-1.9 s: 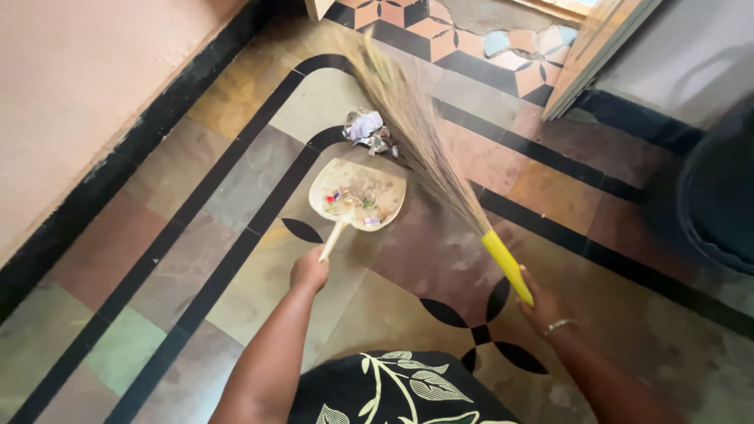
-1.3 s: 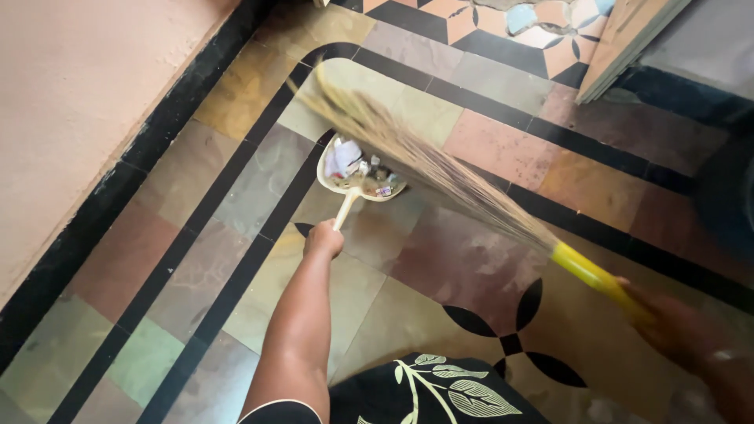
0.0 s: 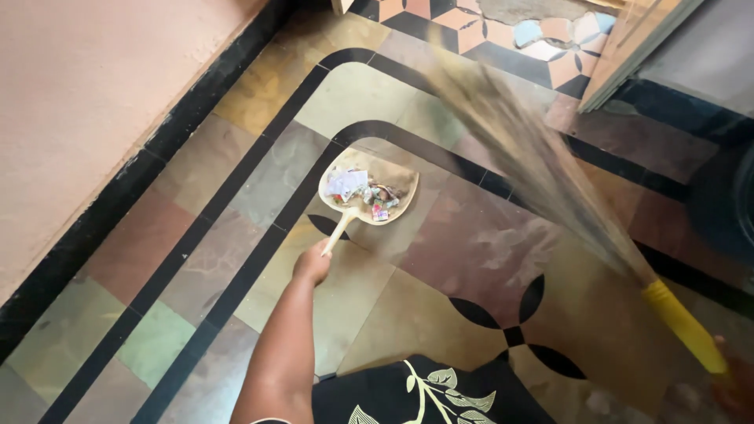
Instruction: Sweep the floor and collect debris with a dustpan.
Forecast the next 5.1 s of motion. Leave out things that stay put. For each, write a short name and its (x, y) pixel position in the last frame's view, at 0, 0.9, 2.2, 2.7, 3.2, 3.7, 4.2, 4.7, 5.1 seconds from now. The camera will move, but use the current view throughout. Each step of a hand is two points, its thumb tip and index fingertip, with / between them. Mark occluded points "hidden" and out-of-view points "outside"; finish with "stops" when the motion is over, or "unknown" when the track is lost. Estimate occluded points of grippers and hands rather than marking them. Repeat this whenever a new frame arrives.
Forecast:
grass broom with yellow handle: (601, 236) (545, 219) (472, 199) (464, 215) (453, 235) (480, 195) (461, 256) (474, 206) (465, 259)
cream plastic dustpan: (366, 191) (339, 219) (319, 229) (271, 237) (314, 240) (291, 258) (285, 270) (288, 275) (286, 281)
pile of paper scraps and debris: (360, 191) (332, 220) (314, 226) (276, 231) (311, 239) (284, 259) (274, 266) (277, 276) (276, 276)
left hand: (329, 253)/(329, 239) (302, 288)/(299, 272) (295, 302)/(292, 288) (240, 321)/(235, 305) (291, 321)/(288, 305) (264, 348)/(260, 329) (259, 353)/(256, 335) (260, 372)/(257, 354) (263, 372)/(265, 354)
right hand: (691, 358)/(685, 315) (682, 328)/(675, 287) (572, 269)/(560, 235) (562, 283)/(550, 246) (558, 302)/(542, 263) (580, 269)/(571, 233) (588, 312)/(567, 270) (588, 277)/(576, 238) (628, 279)/(614, 247)

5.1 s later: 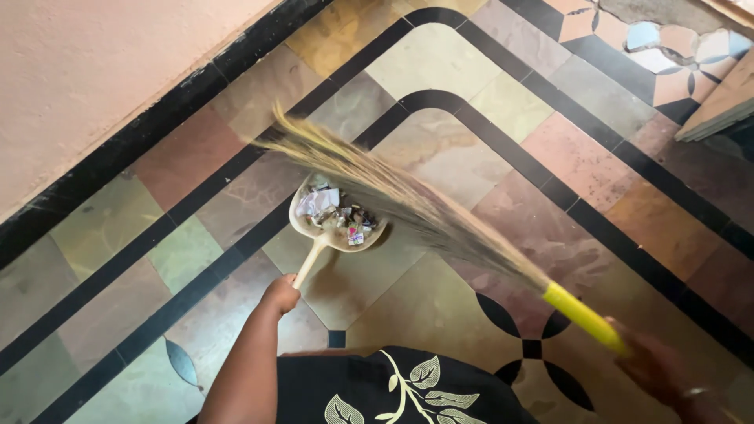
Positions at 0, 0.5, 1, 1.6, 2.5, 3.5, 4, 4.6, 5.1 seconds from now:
grass broom with yellow handle: (507, 259) (533, 236) (569, 239) (681, 126) (463, 176) (690, 132) outside outside outside
cream plastic dustpan: (337, 220) (326, 228) (344, 205) (224, 79) outside outside outside outside outside
pile of paper scraps and debris: (333, 213) (319, 227) (337, 204) (216, 79) outside outside outside outside outside
left hand: (295, 291)/(300, 277) (280, 309)/(283, 293) (302, 285)/(303, 272) (210, 242)/(213, 221) outside outside outside/(5, 275) outside outside
right hand: (671, 338)/(671, 302) (636, 338)/(641, 299) (696, 355)/(709, 313) (727, 266)/(730, 241) (551, 394)/(510, 312) outside outside outside outside

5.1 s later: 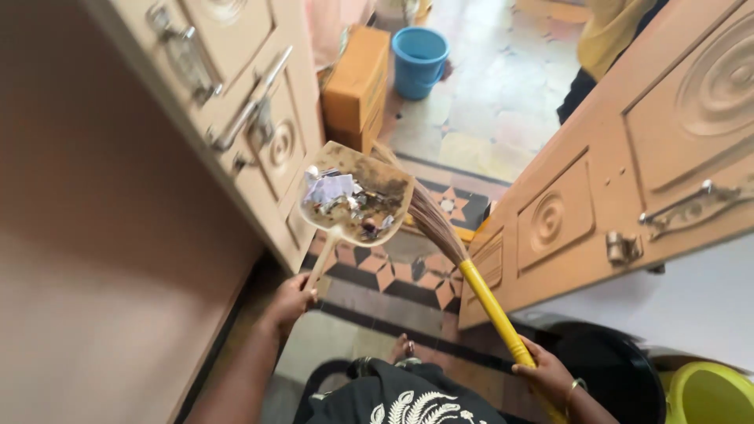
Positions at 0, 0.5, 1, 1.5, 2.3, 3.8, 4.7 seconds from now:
grass broom with yellow handle: (461, 259) (490, 150) (509, 92) (527, 53) outside outside outside
cream plastic dustpan: (355, 200) (433, 65) (473, 33) (520, 5) outside outside outside
pile of paper scraps and debris: (346, 197) (428, 63) (470, 30) (517, 1) outside outside outside
left hand: (317, 289)/(320, 277) (393, 131)/(396, 124) (426, 74)/(429, 73) (473, 45)/(478, 45) outside outside outside
right hand: (510, 367)/(512, 335) (487, 212)/(494, 203) (504, 123)/(503, 123) (519, 61)/(515, 65) outside/(567, 3) outside outside

